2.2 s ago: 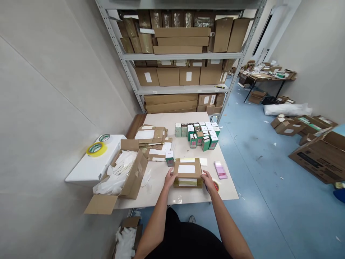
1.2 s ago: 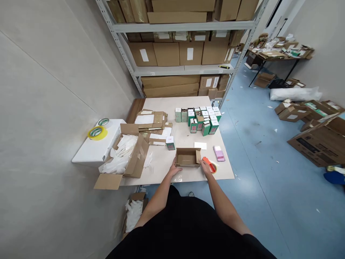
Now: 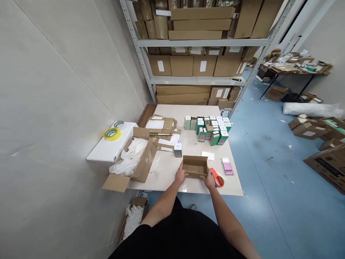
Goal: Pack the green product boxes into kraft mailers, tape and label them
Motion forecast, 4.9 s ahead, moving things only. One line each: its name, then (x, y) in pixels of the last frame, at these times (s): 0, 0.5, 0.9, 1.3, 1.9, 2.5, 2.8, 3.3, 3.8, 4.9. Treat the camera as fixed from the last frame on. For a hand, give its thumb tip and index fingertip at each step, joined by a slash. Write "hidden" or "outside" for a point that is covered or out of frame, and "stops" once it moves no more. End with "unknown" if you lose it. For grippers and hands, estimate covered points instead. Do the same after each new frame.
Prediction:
small kraft mailer box: (195, 167) (180, 165) (160, 175) (154, 179) (155, 181) (155, 178) (157, 177) (176, 169) (195, 167) (193, 164)
white packing paper scrap: hidden hidden hidden hidden (128, 155) (121, 154) (126, 167) (161, 178) (194, 170) (176, 156)
left hand: (189, 175)/(188, 175) (173, 177)/(173, 176) (153, 190)/(153, 189) (146, 195)/(145, 195) (146, 194)/(147, 193) (147, 193)/(147, 192) (149, 191)/(150, 190) (168, 182)/(169, 181) (188, 174)/(188, 172) (176, 150)/(173, 144)
right hand: (201, 176)/(206, 168) (190, 174)/(194, 165) (169, 170)/(173, 160) (145, 163)/(142, 154) (137, 157)/(135, 156) (134, 151)/(134, 152) (147, 161)/(148, 160) (175, 172)/(174, 165) (199, 161)/(199, 155) (178, 146)/(175, 148)

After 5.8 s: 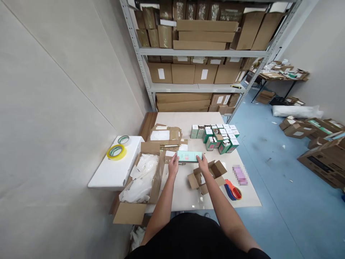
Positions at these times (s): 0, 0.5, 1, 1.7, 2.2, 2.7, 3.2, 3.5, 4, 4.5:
small kraft mailer box: (208, 177) (208, 177) (208, 175) (195, 183) (177, 183) (177, 185) (181, 180) (189, 176) (202, 177) (201, 178)
green product box: (189, 157) (210, 171) (210, 173) (194, 187) (174, 186) (172, 188) (176, 182) (187, 177) (202, 177) (202, 177)
white packing paper scrap: hidden hidden hidden hidden hidden (149, 166) (156, 157) (180, 154) (209, 167) (201, 176)
left hand: (178, 156)/(178, 154) (199, 175)/(200, 174) (206, 190)/(201, 180) (191, 198)/(192, 195) (170, 199)/(171, 197) (169, 200)/(170, 198) (172, 194)/(173, 193) (181, 188)/(182, 186) (194, 185)/(196, 184) (192, 187)/(182, 175)
right hand: (198, 156)/(198, 153) (220, 167)/(220, 162) (223, 174)/(220, 168) (198, 177)/(194, 169) (157, 172)/(152, 167) (153, 169)/(151, 171) (159, 161)/(156, 159) (185, 160)/(183, 158) (215, 167)/(213, 167) (209, 182)/(206, 176)

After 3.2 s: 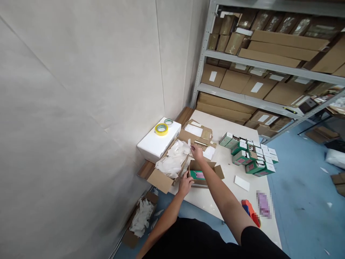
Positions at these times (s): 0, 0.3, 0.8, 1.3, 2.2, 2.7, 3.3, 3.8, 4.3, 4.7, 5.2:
small kraft mailer box: (202, 175) (210, 175) (222, 183) (219, 183) (221, 185) (223, 185) (223, 186) (220, 184) (219, 181) (221, 184) (220, 184)
green product box: (198, 175) (209, 175) (223, 183) (222, 183) (224, 185) (224, 183) hidden hidden hidden hidden hidden
orange and blue tape dispenser: (251, 213) (251, 213) (251, 213) (251, 213) (251, 213) (251, 213) (251, 213) (251, 213) (250, 208) (250, 209) (253, 199)
white packing paper scrap: (190, 145) (214, 151) (237, 176) (223, 181) (223, 183) (225, 182) hidden hidden hidden hidden hidden
left hand: (192, 183)/(194, 182) (201, 182)/(203, 181) (212, 186)/(215, 185) (210, 186)/(203, 171) (213, 194)/(216, 185) (215, 186)/(213, 175) (215, 184)/(217, 177) (212, 186)/(214, 178) (216, 188)/(213, 177) (220, 192)/(213, 178) (216, 191)/(213, 178)
right hand: (192, 149)/(189, 147) (217, 158)/(215, 156) (244, 178)/(241, 178) (230, 191)/(228, 183) (232, 201)/(231, 191) (236, 193)/(233, 192) (234, 192)/(237, 187) (234, 189)/(235, 182) (254, 208)/(253, 210) (246, 214)/(248, 210) (255, 205)/(256, 198)

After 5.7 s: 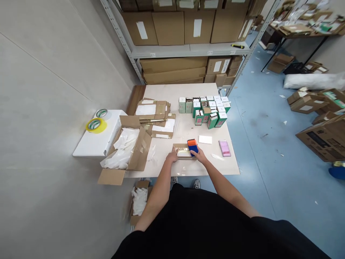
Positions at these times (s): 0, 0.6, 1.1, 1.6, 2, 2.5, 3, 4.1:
small kraft mailer box: (183, 152) (183, 153) (183, 153) (183, 153) (183, 153) (184, 153) (186, 151) (161, 152)
orange and blue tape dispenser: (192, 147) (191, 150) (190, 152) (187, 151) (185, 151) (184, 150) (203, 150) hidden
left hand: (179, 158)/(177, 149) (189, 143)/(188, 143) (179, 143)/(180, 144) (168, 146)/(171, 148) (173, 150)/(174, 153) (173, 149)/(175, 151) (175, 149)/(176, 151) (157, 145)/(160, 144)
right hand: (191, 151)/(191, 148) (189, 154)/(190, 149) (190, 151)/(193, 153) (186, 151)/(191, 152) (182, 151)/(188, 151) (180, 152)/(187, 149) (200, 151)/(207, 149) unknown

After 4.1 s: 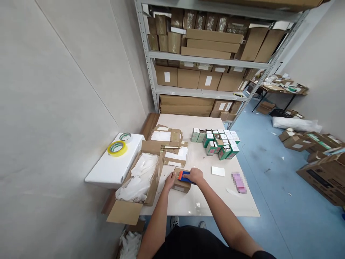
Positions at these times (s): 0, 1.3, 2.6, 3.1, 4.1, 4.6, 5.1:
small kraft mailer box: (182, 181) (204, 180) (198, 183) (204, 183) (189, 177) (190, 176) (192, 176)
orange and blue tape dispenser: hidden (227, 188) (197, 179) (225, 188) (193, 172) (188, 170) (212, 176)
left hand: (176, 172)/(177, 172) (196, 174)/(196, 175) (188, 174)/(187, 173) (194, 175)/(192, 174) (180, 166)/(181, 166) unknown

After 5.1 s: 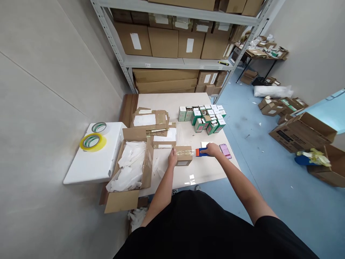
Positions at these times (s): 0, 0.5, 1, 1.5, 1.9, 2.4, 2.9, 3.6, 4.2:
small kraft mailer box: (183, 155) (183, 155) (181, 155) (182, 155) (189, 151) (194, 148) stops
orange and blue tape dispenser: (203, 152) (203, 157) (216, 161) stops
white shipping label: (206, 144) (206, 144) (206, 144) (206, 144) (206, 144) (206, 144) (208, 143) (210, 142) (214, 140)
left hand: (174, 149)/(174, 147) (174, 149)/(174, 148) (173, 149)/(174, 148) (174, 149)/(175, 148) (183, 149)/(178, 142) (191, 149)/(189, 141) (204, 149)/(204, 144) (206, 146)/(205, 141) (214, 135)/(213, 139)
right hand: (200, 152)/(207, 151) (200, 158)/(205, 158) (217, 164)/(216, 163) unknown

